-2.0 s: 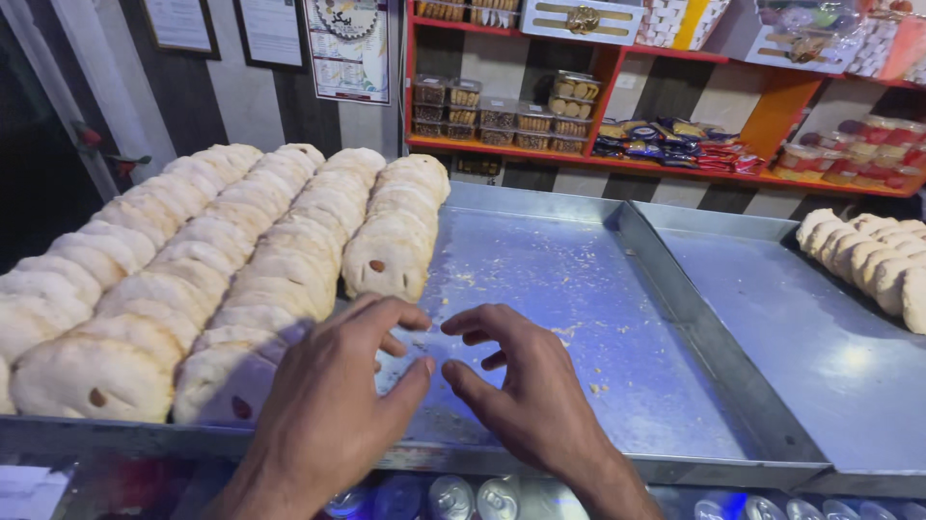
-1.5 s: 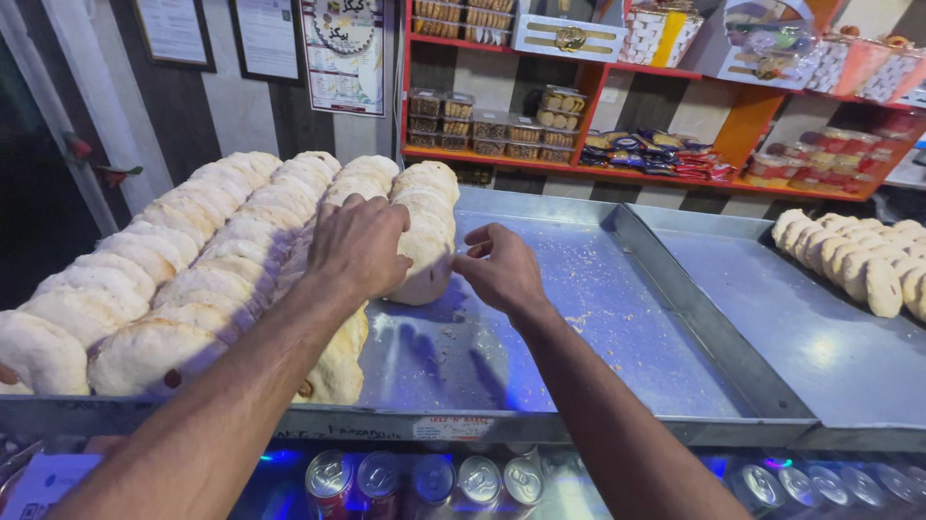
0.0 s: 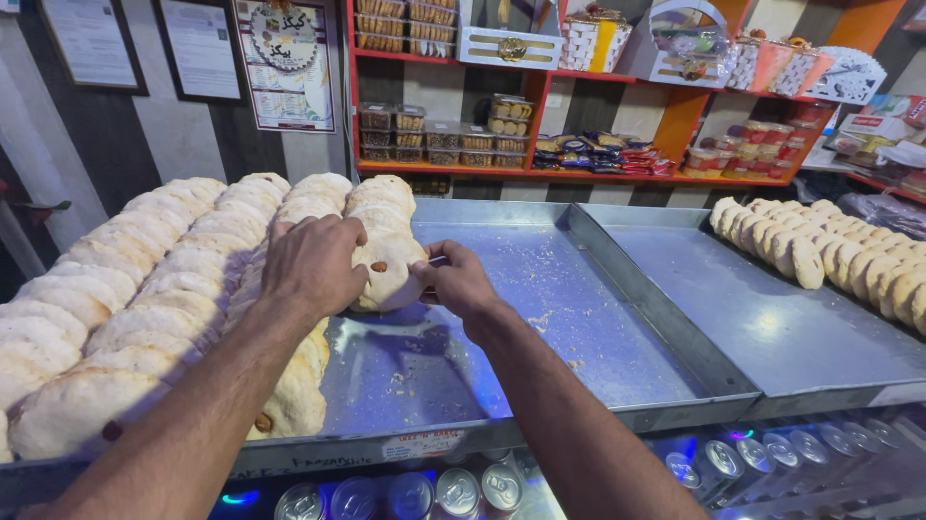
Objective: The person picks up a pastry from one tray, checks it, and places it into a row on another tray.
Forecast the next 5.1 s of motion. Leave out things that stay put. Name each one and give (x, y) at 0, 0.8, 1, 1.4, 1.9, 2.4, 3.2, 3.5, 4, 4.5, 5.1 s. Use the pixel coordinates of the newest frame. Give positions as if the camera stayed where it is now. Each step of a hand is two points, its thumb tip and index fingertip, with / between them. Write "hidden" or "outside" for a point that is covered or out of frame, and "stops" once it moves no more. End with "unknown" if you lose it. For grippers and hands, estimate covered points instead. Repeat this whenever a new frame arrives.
round almond-topped pastry: (386, 274) (404, 241) (406, 257) (408, 268) (412, 272) (423, 280) (456, 328) (518, 387) (747, 380) outside (896, 278)
left hand: (363, 269)/(363, 250) (411, 256)/(356, 222) (412, 263)/(370, 228) (400, 262)/(370, 241) (409, 273)/(376, 239) (418, 284)/(389, 251) (448, 358)/(414, 276) (507, 432)/(464, 335) (737, 423)/(678, 321) outside/(898, 297) (892, 297)/(872, 261)
right hand: (411, 264)/(416, 262) (437, 249)/(436, 247) (449, 248)/(450, 244) (432, 260)/(433, 231) (435, 277)/(440, 239) (450, 286)/(455, 243) (496, 337)/(509, 282) (570, 399)/(578, 336) (806, 402)/(801, 345) outside (892, 319)/(924, 241)

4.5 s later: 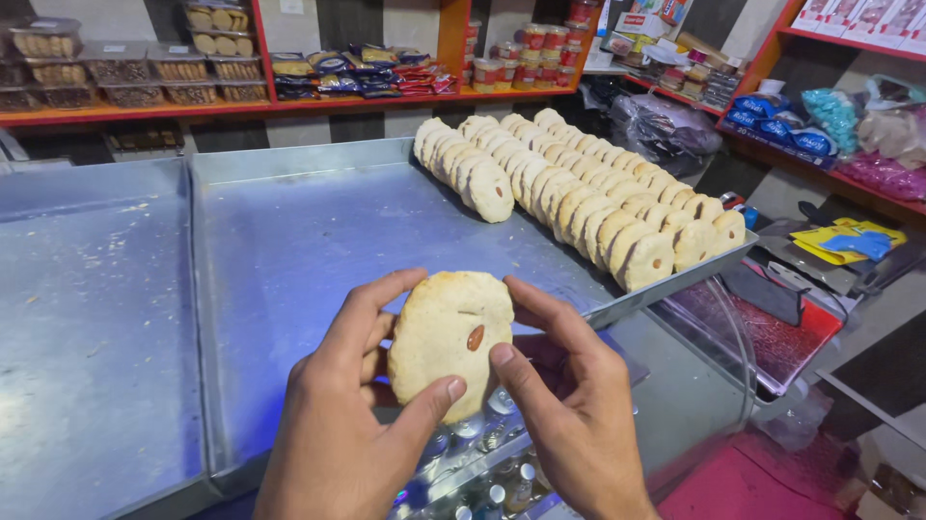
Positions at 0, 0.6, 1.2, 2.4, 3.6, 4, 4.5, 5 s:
round almond-topped pastry: (451, 344) (504, 224) (517, 174) (488, 203) (504, 219) (510, 231) (527, 239) (527, 239)
left hand: (459, 388)/(426, 278) (519, 243)/(505, 197) (468, 169)/(456, 158) (475, 196)/(468, 188) (462, 204)/(454, 195) (455, 196)/(449, 191) (443, 221)/(435, 253) (300, 374)/(292, 383)
right hand: (493, 350)/(503, 287) (512, 274)/(539, 168) (511, 209)/(528, 131) (502, 232)/(499, 160) (503, 205)/(515, 162) (506, 192)/(511, 184) (498, 224)/(505, 257) (389, 378)/(382, 310)

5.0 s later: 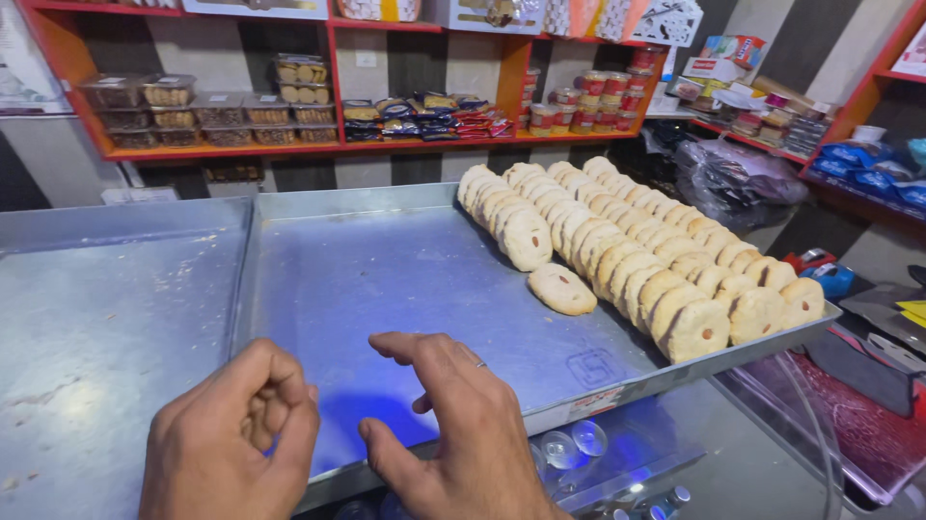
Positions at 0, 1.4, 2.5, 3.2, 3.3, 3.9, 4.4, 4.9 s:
left hand: (299, 406)/(286, 415) outside outside outside outside outside outside outside
right hand: (374, 423)/(375, 352) outside outside outside outside outside outside outside

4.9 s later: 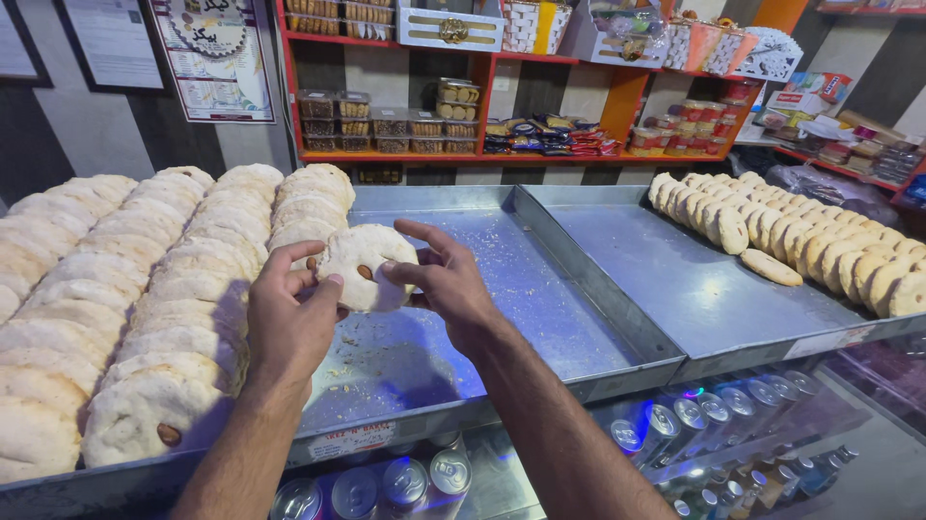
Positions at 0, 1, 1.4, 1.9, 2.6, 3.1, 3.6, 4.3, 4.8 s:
round almond-topped pastry: (771, 267) (771, 267) (771, 267) (771, 267) (771, 267) (771, 267) (757, 264) (739, 259) (739, 238)
round almond-topped pastry: (368, 269) (380, 280) (392, 294) (466, 358) (767, 313) (828, 268) (783, 261) (837, 241) (791, 250)
left hand: (338, 281)/(323, 245) (354, 305)/(336, 243) (365, 321)/(343, 248) (449, 404)/(402, 307) (747, 353)/(681, 280) (811, 278)/(777, 243) (764, 260)/(736, 243) (740, 269)/(716, 265) (734, 258)/(723, 243)
right hand: (381, 270)/(395, 226) (400, 284)/(410, 238) (420, 307)/(429, 254) (493, 374)/(504, 318) (793, 324)/(776, 279) (838, 283)/(830, 252) (786, 284)/(793, 244) (810, 255)/(834, 235) (770, 275)/(791, 242)

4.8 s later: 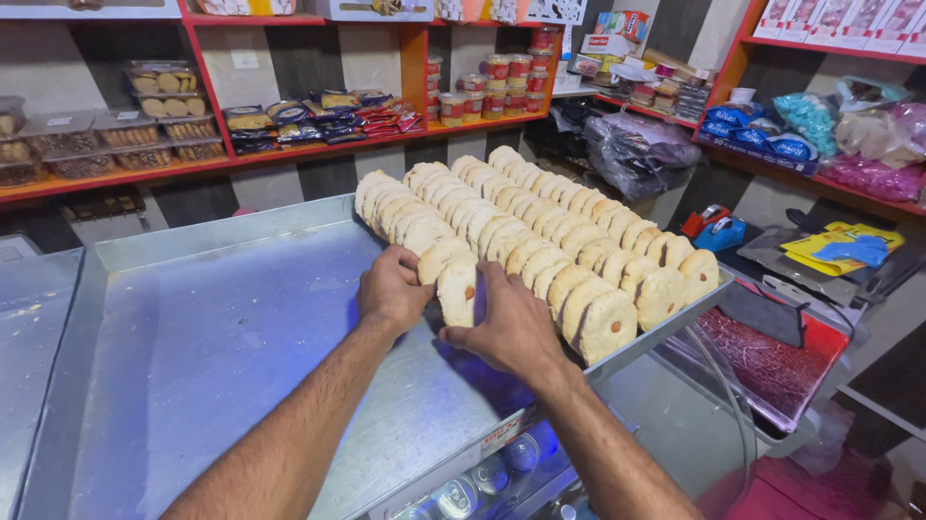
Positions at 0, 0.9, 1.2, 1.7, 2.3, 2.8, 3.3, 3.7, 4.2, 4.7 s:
round almond-topped pastry: (441, 261) (428, 247) (428, 248) (431, 248) (432, 248) (443, 251) (438, 250) (429, 244) (437, 259) (437, 259)
round almond-topped pastry: (459, 293) (441, 267) (443, 270) (448, 266) (447, 264) (451, 267) (448, 264) (444, 258) (450, 269) (450, 269)
left hand: (432, 294)/(422, 273) (419, 272)/(410, 252) (422, 275)/(411, 254) (425, 272)/(413, 254) (397, 226)/(372, 223) (412, 212)/(379, 228) (416, 220)/(376, 230) (408, 225)/(368, 234) (385, 277)/(377, 267) (323, 382)/(323, 363)
right hand: (437, 336)/(482, 268) (416, 298)/(459, 266) (422, 310)/(456, 268) (441, 300)/(459, 270) (440, 300)/(454, 271) (440, 302)/(454, 271) (444, 301)/(455, 272) (450, 288)/(456, 267) (436, 283)/(441, 272) (372, 376)/(384, 383)

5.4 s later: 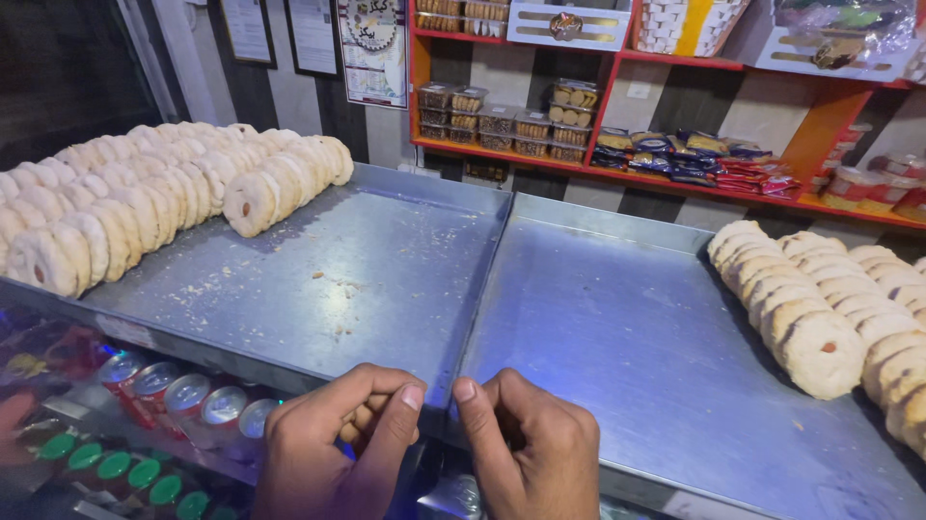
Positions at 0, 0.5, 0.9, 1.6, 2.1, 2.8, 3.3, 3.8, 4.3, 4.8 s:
left hand: (411, 392)/(423, 401) (175, 320)/(195, 311) (157, 272)/(180, 256) (235, 209)/(244, 175) (244, 212)/(245, 178) (239, 206)/(242, 187) (233, 197)/(233, 158) (235, 212)/(246, 189) (238, 213)/(250, 193) (239, 226)/(248, 179)
right hand: (462, 385)/(483, 440) (204, 313)/(220, 349) (174, 258)/(192, 284) (231, 227)/(269, 226) (239, 229)/(282, 220) (241, 229)/(280, 220) (245, 217)/(293, 215) (245, 210)/(286, 195) (264, 212)/(306, 211) (260, 217)/(298, 203)

